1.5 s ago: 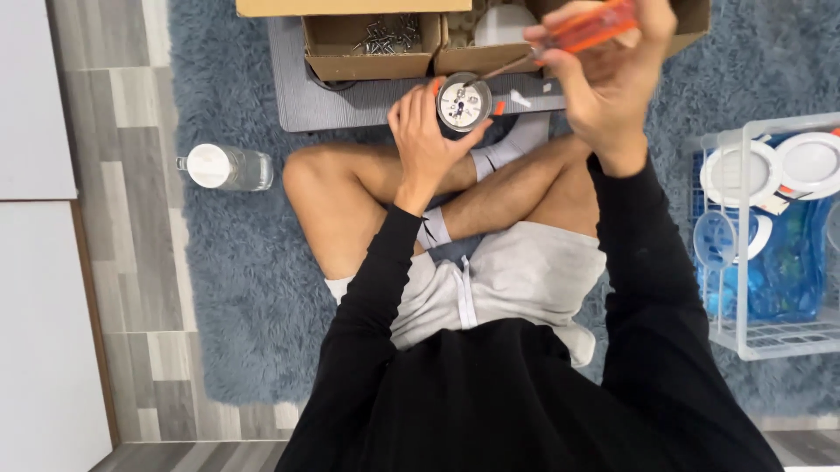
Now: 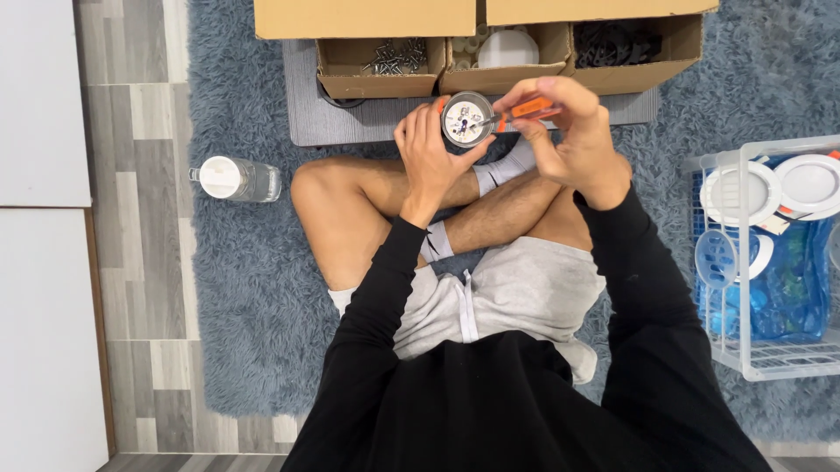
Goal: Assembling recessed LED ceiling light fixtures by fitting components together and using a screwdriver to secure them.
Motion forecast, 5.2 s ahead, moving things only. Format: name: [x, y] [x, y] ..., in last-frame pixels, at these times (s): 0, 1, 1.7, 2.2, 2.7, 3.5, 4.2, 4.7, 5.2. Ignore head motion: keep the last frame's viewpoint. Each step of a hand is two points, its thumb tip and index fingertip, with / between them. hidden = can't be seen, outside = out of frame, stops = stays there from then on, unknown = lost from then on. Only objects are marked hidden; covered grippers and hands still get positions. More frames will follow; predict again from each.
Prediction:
orange-handled screwdriver: [514, 113] [521, 110] [517, 113] [506, 119] [485, 122] [579, 207] [570, 216] [569, 216] [578, 217]
grey finned LED housing with orange clips: [466, 119] [467, 125] [468, 122] [468, 123] [465, 118] [427, 234] [439, 250] [421, 239] [427, 226]
left hand: [491, 135]/[445, 99] [493, 139]/[446, 103] [492, 137]/[447, 102] [493, 137]/[446, 102] [491, 137]/[448, 99] [437, 263]/[420, 205] [441, 293]/[449, 215] [405, 271]/[427, 206] [393, 233]/[412, 186]
right hand: [514, 123]/[540, 86] [515, 115]/[574, 74] [508, 121]/[561, 80] [507, 127]/[529, 86] [473, 127]/[482, 94] [611, 202]/[676, 162] [603, 210]/[655, 168] [600, 210]/[653, 167] [611, 211]/[674, 173]

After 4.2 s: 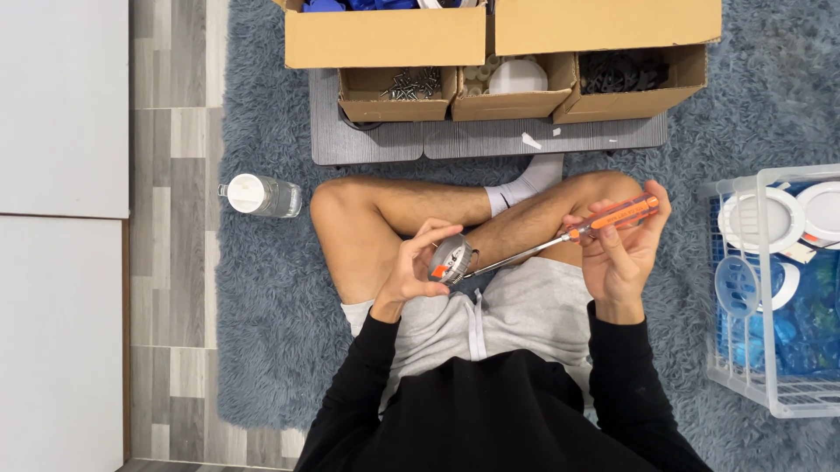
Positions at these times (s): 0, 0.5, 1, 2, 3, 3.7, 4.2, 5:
orange-handled screwdriver: [579, 231] [577, 231] [586, 231] [581, 234] [548, 262] [565, 247] [568, 248] [575, 242]
grey finned LED housing with orange clips: [449, 260] [433, 250] [438, 237] [437, 226] [446, 235] [448, 233] [450, 231] [446, 222]
left hand: [450, 301]/[460, 227] [417, 279]/[440, 219] [406, 242]/[426, 199] [430, 236]/[430, 195] [441, 239]/[442, 205] [449, 243]/[451, 205] [450, 241]/[450, 202] [447, 234]/[446, 196]
right hand: [610, 225]/[662, 185] [607, 225]/[660, 184] [618, 226]/[680, 189] [607, 232]/[707, 233] [543, 281]/[552, 270] [582, 267]/[666, 254] [588, 266]/[674, 253] [599, 257]/[696, 255]

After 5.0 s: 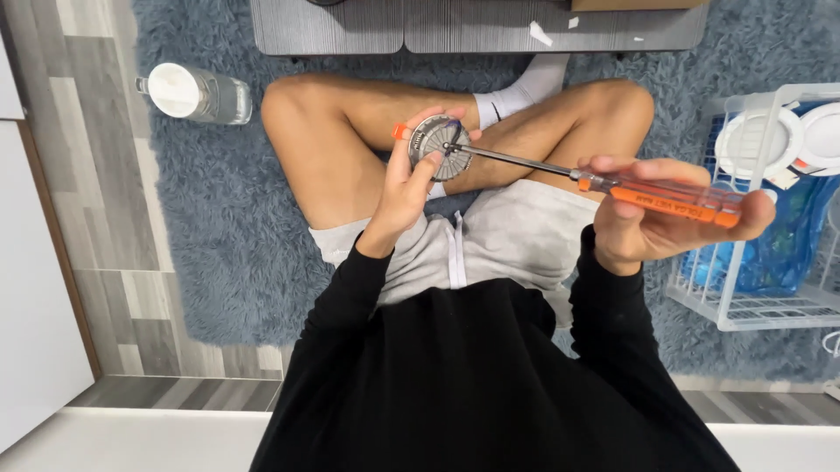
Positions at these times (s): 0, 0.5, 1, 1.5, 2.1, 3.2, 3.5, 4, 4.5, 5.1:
orange-handled screwdriver: [600, 184] [594, 187] [555, 222] [659, 212] [495, 195] [492, 189] [492, 180] [499, 178] stops
grey finned LED housing with orange clips: [440, 147] [441, 152] [438, 157] [432, 164] [438, 171] [431, 178] [430, 168] stops
left hand: [440, 161]/[442, 112] [443, 163]/[443, 114] [443, 162]/[447, 117] [434, 168]/[439, 128] [435, 170]/[438, 130] [438, 189]/[431, 145] [428, 174]/[423, 138] [438, 185]/[426, 142] [448, 192]/[435, 149] [447, 184]/[429, 136]
right hand: [624, 203]/[757, 214] [615, 207]/[740, 210] [588, 272]/[559, 245] [670, 209]/[802, 172] [460, 200]/[467, 185] [452, 200]/[468, 186] [453, 189]/[470, 182] [455, 187]/[468, 172] stops

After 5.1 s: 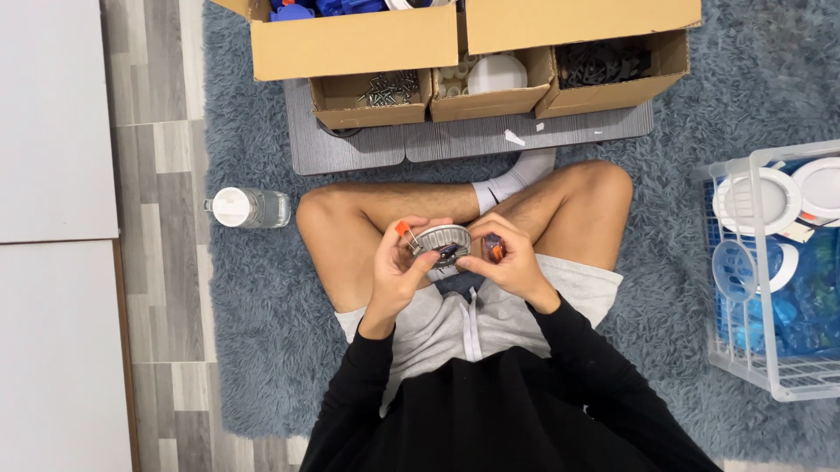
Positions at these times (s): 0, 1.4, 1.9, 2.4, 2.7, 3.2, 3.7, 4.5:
orange-handled screwdriver: [493, 249] [456, 301] [500, 314] stops
grey finned LED housing with orange clips: [442, 246] hidden hidden outside stops
white downlight trim ring: [820, 189] [820, 189] [820, 189] [807, 187] [794, 200] [800, 238] [492, 272] [442, 270]
frosted diffuser disc: [820, 189] [820, 189] [820, 189] [807, 187] [794, 200] [799, 238] [494, 275] hidden
right hand: [457, 262]/[467, 242] [448, 315]/[439, 297] [565, 311]/[552, 285] [833, 195]/outside [816, 203]/[824, 213] [839, 238]/outside [498, 255]/[491, 242] [452, 270]/[463, 247]

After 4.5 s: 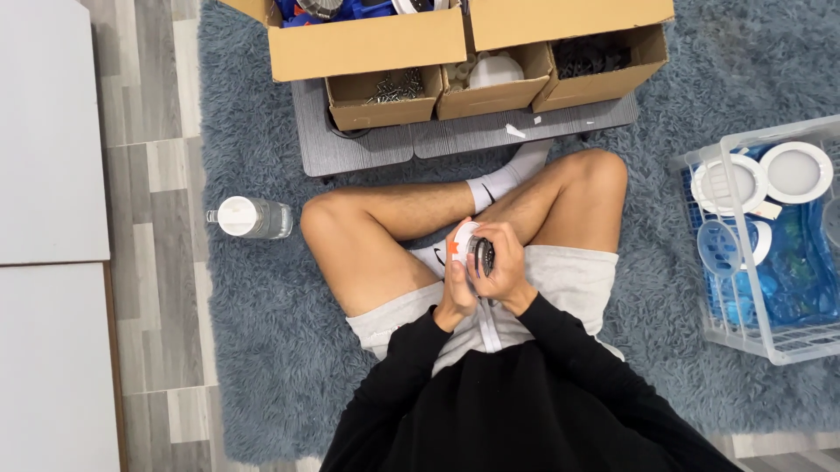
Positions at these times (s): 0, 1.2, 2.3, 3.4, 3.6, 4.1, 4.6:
grey finned LED housing with orange clips: [482, 256] [675, 229] [647, 231] [647, 231] [647, 231] [647, 231] [622, 234]
white downlight trim ring: [461, 250] [431, 233] [437, 212] [450, 212] [450, 197] [388, 54] outside
frosted diffuser disc: hidden [431, 234] [450, 203] [489, 65] stops
left hand: [454, 263]/[469, 218] [405, 236]/[423, 223] [417, 232]/[424, 212] [431, 222]/[434, 220] [441, 222]/[430, 208] [370, 92]/[363, 64] outside
right hand: [466, 255]/[474, 234] [695, 220]/[697, 207] [476, 202]/[475, 200] [481, 199]/[474, 198] [481, 199]/[479, 193] [629, 176]/[639, 161] [602, 241]/[621, 220]

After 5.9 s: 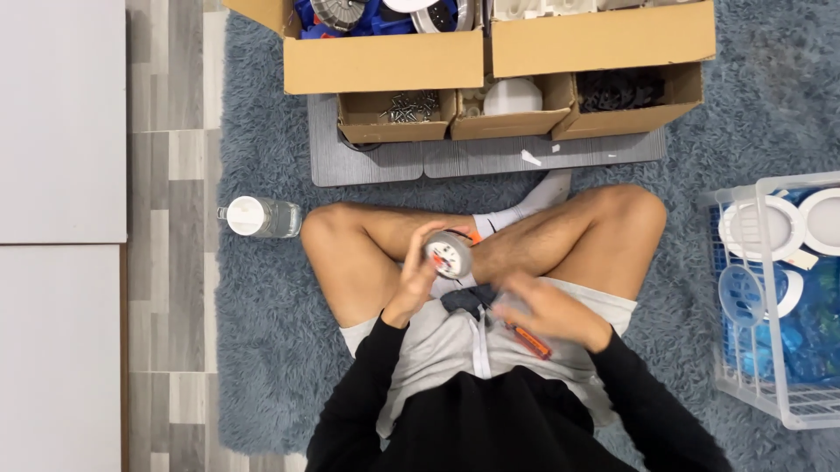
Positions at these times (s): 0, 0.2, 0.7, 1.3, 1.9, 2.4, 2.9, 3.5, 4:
orange-handled screwdriver: [514, 329] [502, 324] [508, 329] [544, 295] [518, 279] [523, 278] [522, 279] [521, 286] [515, 296]
grey finned LED housing with orange clips: [448, 254] [436, 249] [421, 244] [425, 237] [412, 236] [412, 237] [417, 241] [425, 249] [433, 246]
left hand: [432, 261]/[441, 220] [405, 243]/[433, 222] [376, 247]/[434, 213] [405, 258]/[423, 205] [424, 272]/[407, 204] [438, 270]/[411, 209] [437, 263]/[414, 208] [451, 262]/[429, 217] [454, 254]/[441, 218]
right hand: [497, 314]/[502, 294] [501, 355]/[500, 336] [527, 351]/[506, 327] [562, 322]/[564, 298] [549, 298]/[549, 286] [553, 299]/[559, 280] [548, 295]/[546, 287] [536, 304]/[531, 279] [520, 312]/[514, 290]

